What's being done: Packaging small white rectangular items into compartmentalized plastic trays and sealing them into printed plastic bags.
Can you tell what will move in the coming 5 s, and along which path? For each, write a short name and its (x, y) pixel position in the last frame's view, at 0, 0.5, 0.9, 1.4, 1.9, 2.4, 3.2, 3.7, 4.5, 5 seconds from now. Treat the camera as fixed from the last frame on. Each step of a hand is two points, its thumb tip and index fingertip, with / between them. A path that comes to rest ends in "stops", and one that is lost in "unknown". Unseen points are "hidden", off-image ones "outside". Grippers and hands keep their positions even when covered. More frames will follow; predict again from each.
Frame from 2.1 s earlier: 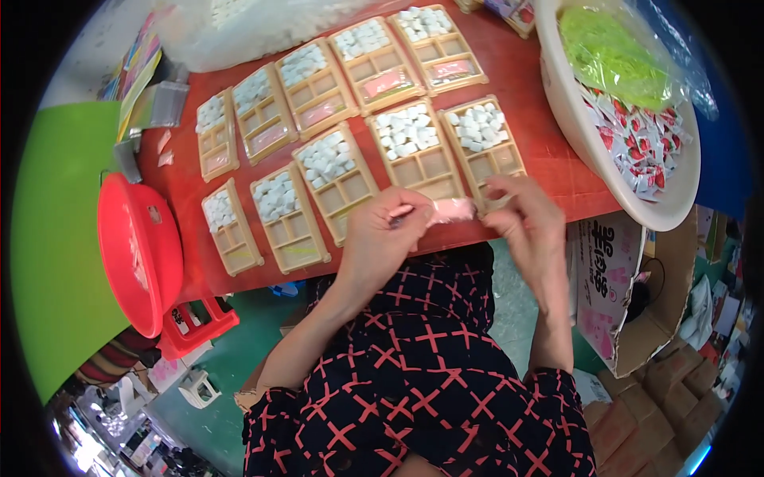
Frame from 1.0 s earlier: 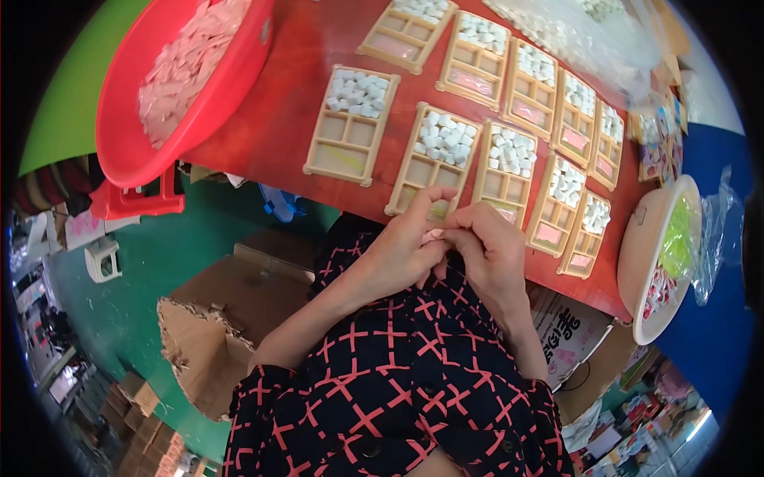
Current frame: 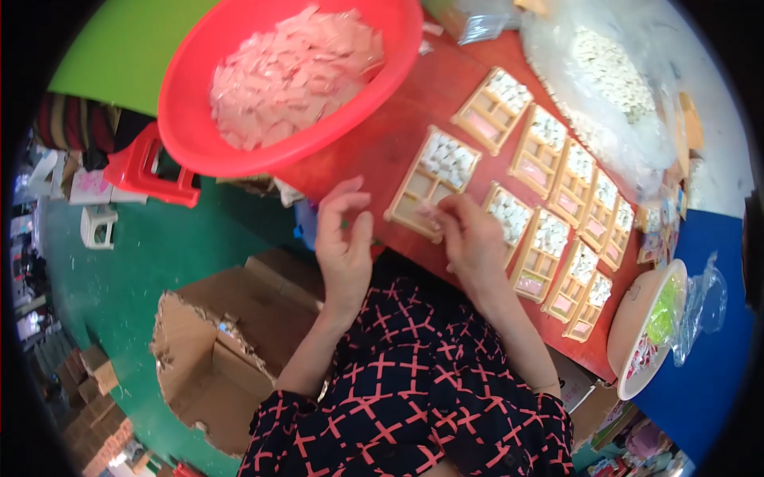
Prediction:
bunch of strawberry-print sachets: hidden hidden hidden hidden (654, 324) (595, 248) (551, 246) (530, 211) (489, 200) (508, 211)
strawberry-print sachet: hidden hidden hidden hidden hidden (622, 278) (616, 262) (612, 252) stops
left hand: (364, 215)/(365, 198) (532, 225)/(539, 233) (621, 349)/(632, 345) (652, 323)/(659, 322) (659, 323)/(660, 315) (609, 235)/(604, 233) (565, 230)/(565, 223) (543, 195)/(541, 185) (500, 170)/(497, 167) (521, 183)/(523, 180)
right hand: (441, 212)/(443, 207) (622, 312)/(630, 309) (617, 358)/(638, 343) (647, 357)/(646, 354) (656, 361)/(654, 361) (619, 295)/(628, 288) (601, 236)/(606, 230) (584, 221)/(588, 214) (550, 174)/(547, 165) (538, 181)/(543, 169)

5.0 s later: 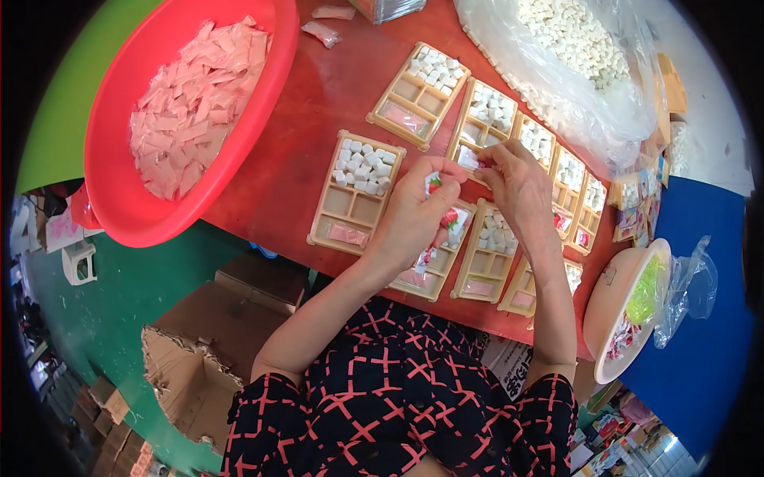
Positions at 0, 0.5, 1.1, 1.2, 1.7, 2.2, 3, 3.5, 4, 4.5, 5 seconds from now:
bunch of strawberry-print sachets: (442, 217) (360, 210) (300, 282) (285, 276) (347, 248) (392, 276) hidden hidden hidden hidden hidden
bunch of strawberry-print sachets: hidden hidden hidden hidden hidden hidden hidden hidden hidden (616, 327) (642, 296)
strawberry-print sachet: hidden (430, 123) (405, 113) stops
strawberry-print sachet: hidden hidden (374, 219) (355, 231) (350, 231) stops
strawberry-print sachet: hidden hidden hidden hidden (372, 255) (427, 280) (425, 268) (431, 278) stops
left hand: (456, 183)/(459, 178) (366, 160)/(373, 150) (307, 219)/(284, 168) (263, 214)/(254, 185) (347, 217)/(331, 192) (379, 248)/(373, 240) (394, 283)/(412, 267) (398, 150)/(402, 117) (532, 192)/(544, 162) (608, 315)/(617, 315) (649, 299)/(651, 293)
right hand: (484, 170)/(490, 156) (445, 131)/(447, 129) (376, 205)/(372, 196) (364, 219)/(356, 206) (386, 263)/(387, 240) (439, 284)/(453, 267) (493, 289)/(501, 284) (532, 313)/(539, 309) (600, 326)/(619, 313) (611, 333)/(617, 321) (622, 324)/(628, 317)

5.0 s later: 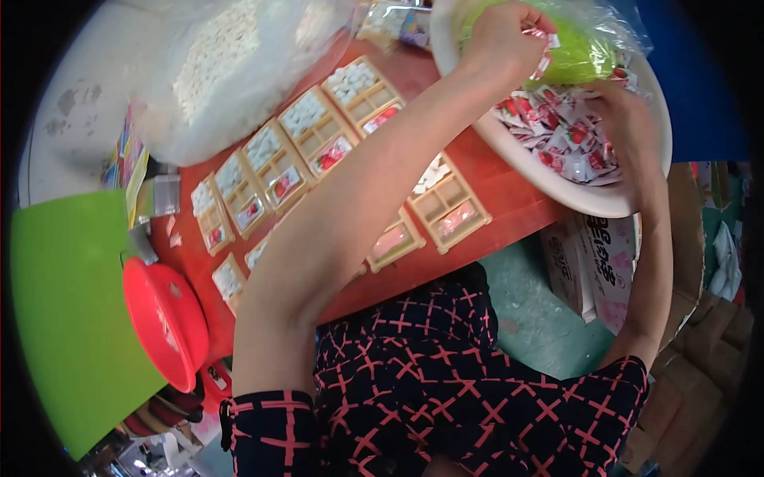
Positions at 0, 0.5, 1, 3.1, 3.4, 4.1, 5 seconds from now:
stack of clear plastic lids: hidden hidden hidden hidden hidden (162, 187) (152, 212)
bunch of strawberry-print sachets: (541, 50) (358, 211) (366, 276) hidden hidden hidden hidden
strawberry-print sachet: (622, 79) (439, 229) hidden hidden hidden hidden hidden
left hand: (546, 39)/(547, 30) (347, 202)/(355, 180) (362, 253)/(350, 223) (195, 279)/(196, 261) (228, 290)/(228, 282) (221, 285)/(220, 277) (167, 224)/(164, 217)
right hand: (593, 104)/(591, 88) (485, 226)/(473, 215) (405, 236)/(400, 227) (158, 159)/(141, 150) (160, 135)/(151, 126) (171, 187)/(168, 163) (160, 235)/(158, 195)

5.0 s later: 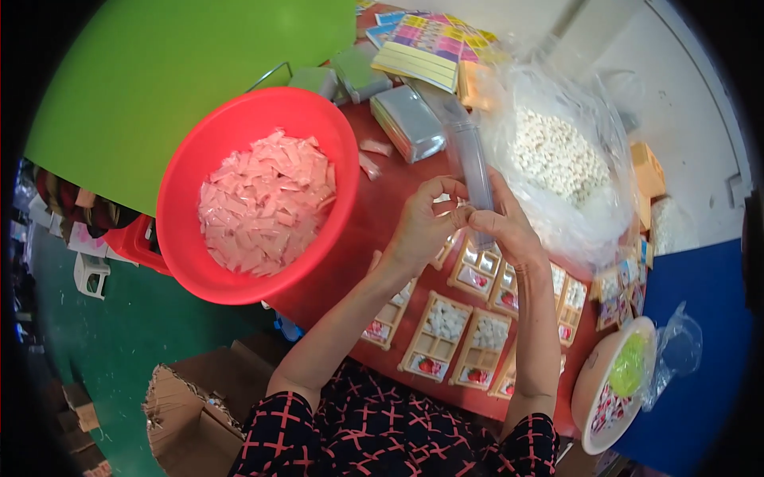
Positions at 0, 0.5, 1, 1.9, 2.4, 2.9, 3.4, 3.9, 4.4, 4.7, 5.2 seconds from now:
beige compartment tray of white candies: (446, 244) (446, 244) (446, 244) (446, 244) (440, 211) (421, 211) stops
stack of clear plastic lids: (470, 173) (502, 252) (510, 262) (541, 287) (551, 306) (559, 299) (508, 301) (514, 320) (525, 307) (563, 318) (567, 334)
clear plastic lid: hidden hidden hidden (446, 213) (438, 209) (420, 210) stops
clear plastic lid: hidden hidden hidden hidden hidden hidden hidden hidden (516, 304) (487, 251) (483, 249)
left hand: (472, 208)/(467, 192) (500, 272)/(498, 262) (508, 277)/(511, 276) (426, 217)/(421, 197) (445, 230)/(446, 189) (432, 232)/(434, 193) (504, 313)/(506, 310) (510, 322)/(511, 322) (507, 315)/(505, 291) (476, 258)/(469, 232) (489, 257)/(503, 225)
right hand: (474, 213)/(472, 163) (502, 292)/(501, 225) (516, 300)/(508, 241) (539, 302)/(536, 277) (551, 324)/(549, 290) (557, 317)/(555, 286) (501, 330)/(508, 285) (513, 347)/(505, 301) (508, 330)/(534, 295) (551, 327)/(562, 306) (561, 349)/(562, 322)

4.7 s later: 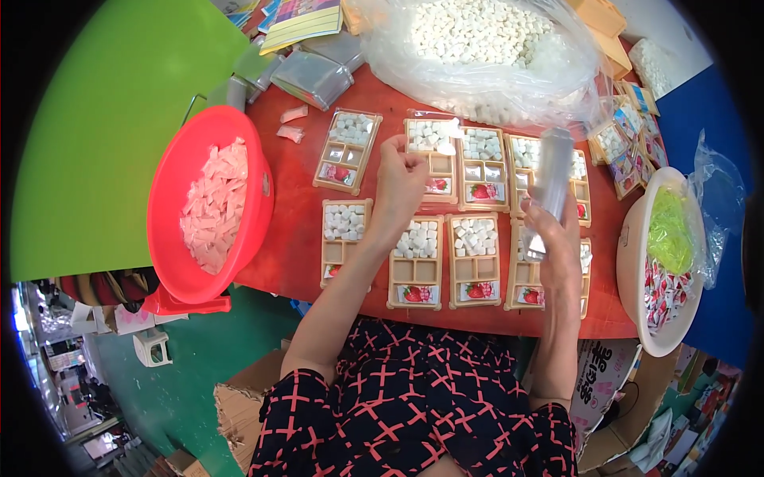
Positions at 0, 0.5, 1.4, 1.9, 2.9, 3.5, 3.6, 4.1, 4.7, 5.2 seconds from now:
beige compartment tray of white candies: (432, 160) (432, 155) (411, 162) stops
beige compartment tray of white candies: (483, 168) (483, 168) (483, 168) (483, 168) (483, 168) (483, 168) (483, 168) (483, 168) (484, 165) (468, 163)
stack of clear plastic lids: (549, 191) (567, 210) (514, 215) (533, 216) (517, 217) (522, 216) (539, 213) (581, 204) (581, 213) (577, 215)
clear plastic lid: (432, 153) (433, 153) (411, 160) stops
clear plastic lid: hidden hidden hidden hidden hidden hidden (510, 214) (485, 165) (483, 165) (467, 162)
left hand: (424, 165)/(407, 143) (448, 159)/(443, 120) (508, 219)/(510, 220) (508, 216)/(511, 216) (510, 217)/(517, 217) (505, 211)/(513, 216) (499, 208)/(508, 212) (480, 177)/(461, 145) (495, 181)/(492, 148) (496, 180)/(480, 143)
right hand: (531, 205)/(548, 179) (559, 228)/(561, 199) (509, 246)/(509, 196) (541, 246)/(517, 201) (519, 252)/(512, 194) (531, 247)/(515, 202) (533, 240)/(522, 199) (563, 213)/(577, 192) (576, 227)/(574, 202) (573, 234)/(574, 202)

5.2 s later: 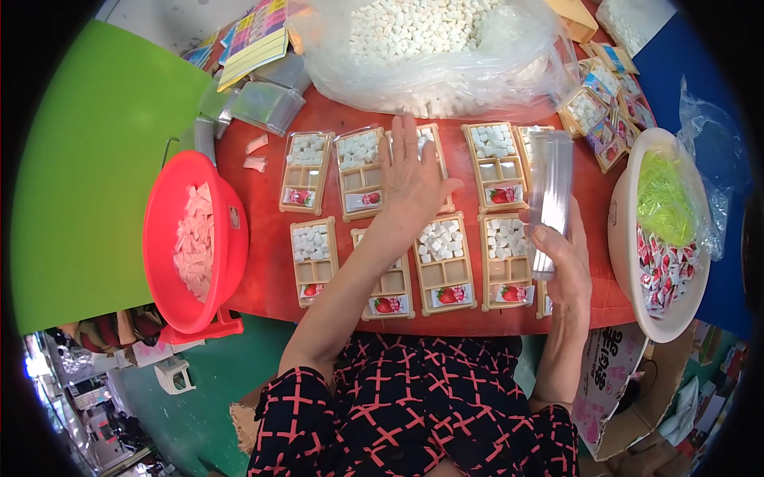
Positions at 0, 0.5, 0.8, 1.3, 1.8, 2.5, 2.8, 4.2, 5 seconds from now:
stack of clear plastic lids: (548, 202) (536, 238) (531, 231) (541, 229) (541, 235) (520, 214) (556, 225) (589, 223) (582, 214)
left hand: (460, 175)/(436, 140) (533, 249)/(533, 249) (527, 241)/(530, 243) (526, 236)/(526, 239) (540, 243)/(540, 247) (515, 228)/(521, 217) (549, 239)/(554, 235) (484, 165)/(459, 134) (487, 170)/(495, 151)
right hand: (540, 227)/(547, 186) (533, 271)/(530, 215) (532, 267)/(525, 212) (541, 265)/(536, 203) (540, 276)/(523, 225) (516, 284)/(509, 204) (546, 299)/(536, 215) (577, 249)/(581, 209) (572, 239)/(573, 198)

